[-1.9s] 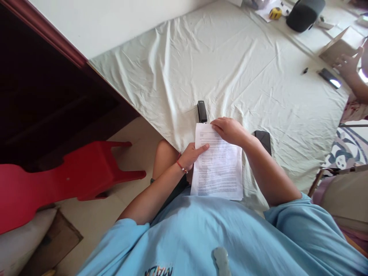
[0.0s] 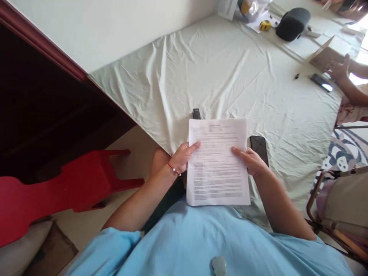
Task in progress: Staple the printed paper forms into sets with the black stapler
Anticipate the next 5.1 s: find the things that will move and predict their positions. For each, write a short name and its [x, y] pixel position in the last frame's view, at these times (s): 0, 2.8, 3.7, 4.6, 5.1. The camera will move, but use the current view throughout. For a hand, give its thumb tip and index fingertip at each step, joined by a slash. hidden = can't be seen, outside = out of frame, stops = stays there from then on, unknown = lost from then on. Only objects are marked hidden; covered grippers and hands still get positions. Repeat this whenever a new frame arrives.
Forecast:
right hand: [233, 149]/[228, 151] [205, 123]/[200, 119] [203, 121]/[195, 122] [208, 126]/[201, 123] [208, 131]/[195, 123]

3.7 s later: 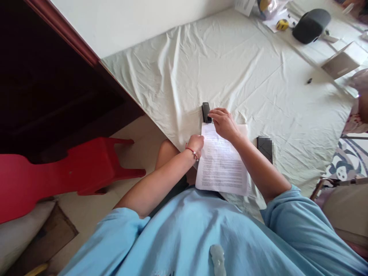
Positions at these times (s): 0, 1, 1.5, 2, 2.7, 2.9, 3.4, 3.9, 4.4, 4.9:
stack of printed paper forms: hidden [223, 156] [223, 159] [223, 163] [222, 156] [218, 161] [211, 160] [213, 156] [213, 147] [218, 155]
right hand: [214, 118]/[205, 118] [217, 123]/[210, 120] [217, 128]/[204, 119] [228, 128]/[228, 117] [242, 149]/[236, 150] [244, 150]/[244, 145] [259, 154]/[268, 147] [233, 154]/[230, 153] [231, 147]/[228, 150] [238, 146]/[239, 149]

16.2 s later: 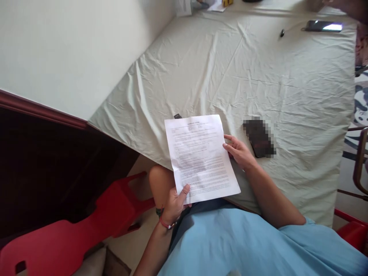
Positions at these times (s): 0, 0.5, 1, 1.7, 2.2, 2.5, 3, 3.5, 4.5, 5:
stack of printed paper forms: [201, 159] [203, 158] [200, 166] [203, 167] [209, 177] [212, 180] [214, 179] [218, 166] [220, 156] [219, 166]
black stapler: [178, 117] [178, 117] [178, 117] [178, 117] [178, 117] [178, 117] [178, 117] [178, 117] [174, 126] [175, 121]
left hand: [191, 185]/[192, 192] [191, 184]/[193, 180] [184, 164]/[183, 154] [181, 159]/[184, 154] [191, 161]/[195, 157] [194, 165]/[199, 162] [188, 155]/[195, 156] [192, 143]/[192, 145] [192, 141]/[191, 141] [190, 144]/[192, 147]
right hand: [222, 144]/[220, 137] [223, 145]/[220, 147] [218, 151]/[214, 149] [218, 152]/[214, 150] [207, 146]/[194, 137] [189, 154]/[179, 145] [188, 143]/[192, 147] [192, 134]/[192, 136] [193, 132]/[181, 132] [204, 129]/[198, 119]

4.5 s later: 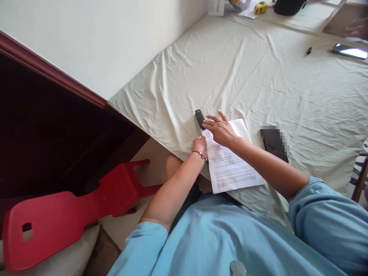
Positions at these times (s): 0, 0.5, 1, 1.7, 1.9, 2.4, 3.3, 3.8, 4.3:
stack of printed paper forms: [233, 156] [232, 165] [220, 157] [217, 151] stops
left hand: [208, 137]/[208, 137] [206, 140]/[208, 143] [195, 137]/[197, 141] [196, 140]/[198, 146] [195, 140]/[198, 146] stops
right hand: [213, 129]/[201, 127] [225, 128]/[220, 117] unknown

